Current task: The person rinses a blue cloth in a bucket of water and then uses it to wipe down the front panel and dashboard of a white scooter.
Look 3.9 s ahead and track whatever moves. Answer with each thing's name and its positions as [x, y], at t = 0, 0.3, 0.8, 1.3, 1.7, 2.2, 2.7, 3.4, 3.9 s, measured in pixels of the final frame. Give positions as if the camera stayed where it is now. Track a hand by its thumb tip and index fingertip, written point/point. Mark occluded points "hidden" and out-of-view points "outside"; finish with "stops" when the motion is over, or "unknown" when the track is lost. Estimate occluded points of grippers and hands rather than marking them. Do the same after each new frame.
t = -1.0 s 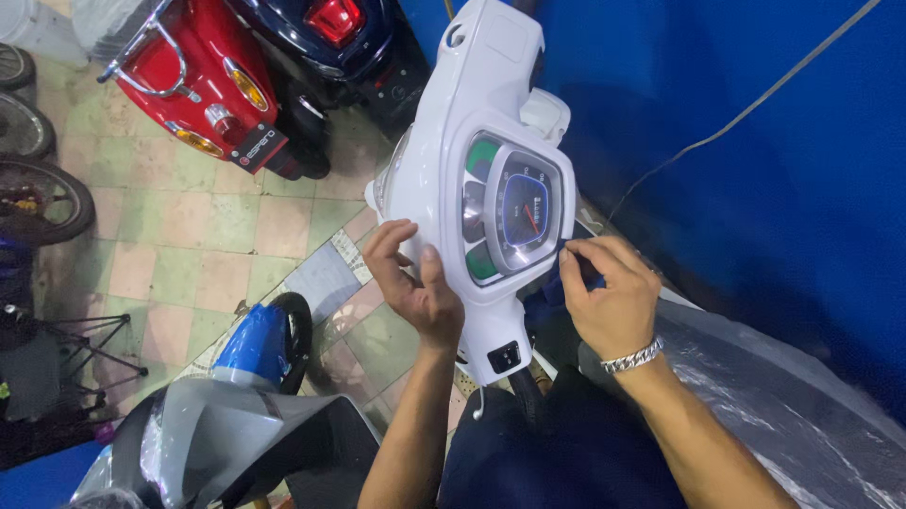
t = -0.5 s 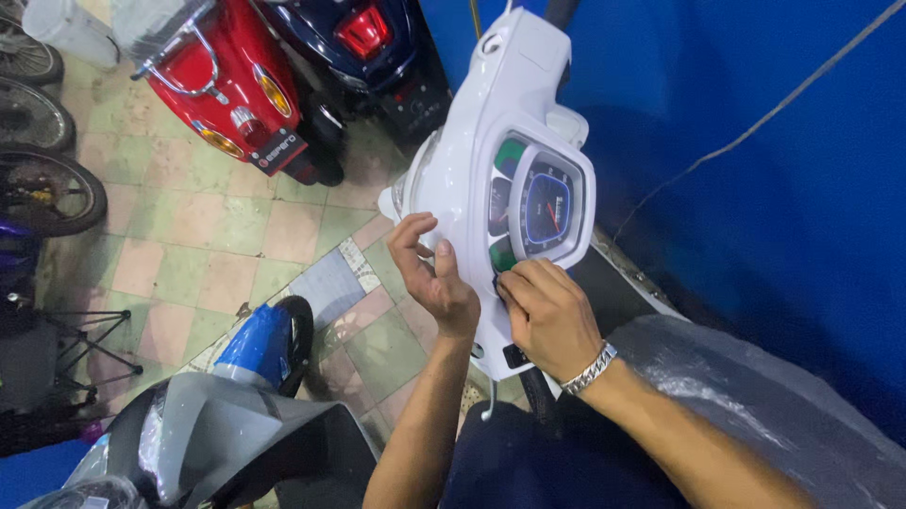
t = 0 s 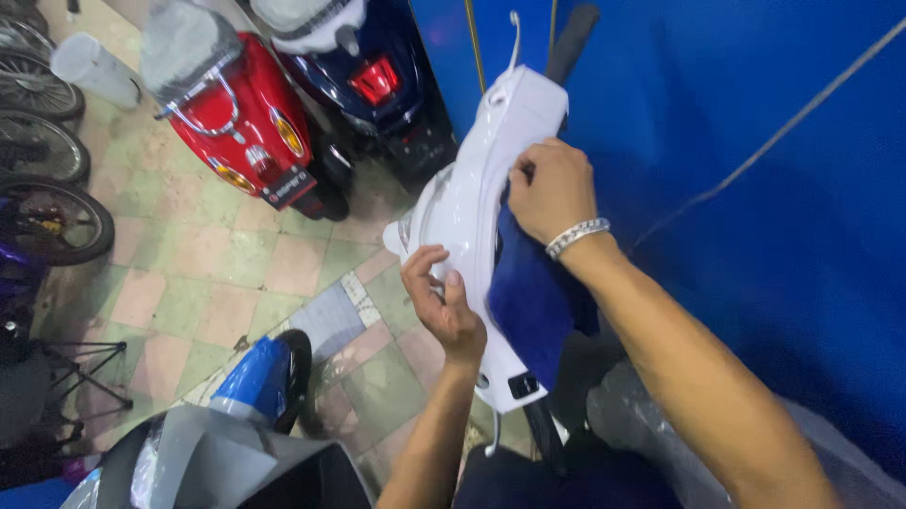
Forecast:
dark blue cloth: [535, 290] [546, 272] [518, 188] [487, 159] [499, 154] [531, 103] [543, 158] [531, 341] [462, 405]
left hand: [452, 273]/[444, 253] [454, 273]/[446, 254] [452, 263]/[444, 245] [448, 268]/[446, 250] [452, 270]/[447, 253] [456, 266]/[452, 251] [457, 269]/[452, 254] [395, 307]/[400, 295] [447, 453]/[448, 389]
right hand: [515, 174]/[518, 177] [548, 172]/[560, 163] [503, 195]/[504, 178] [493, 178]/[485, 160] [487, 152]/[488, 141] [517, 95]/[520, 89] [541, 161]/[534, 146] [551, 323]/[550, 315] [496, 365]/[503, 350]

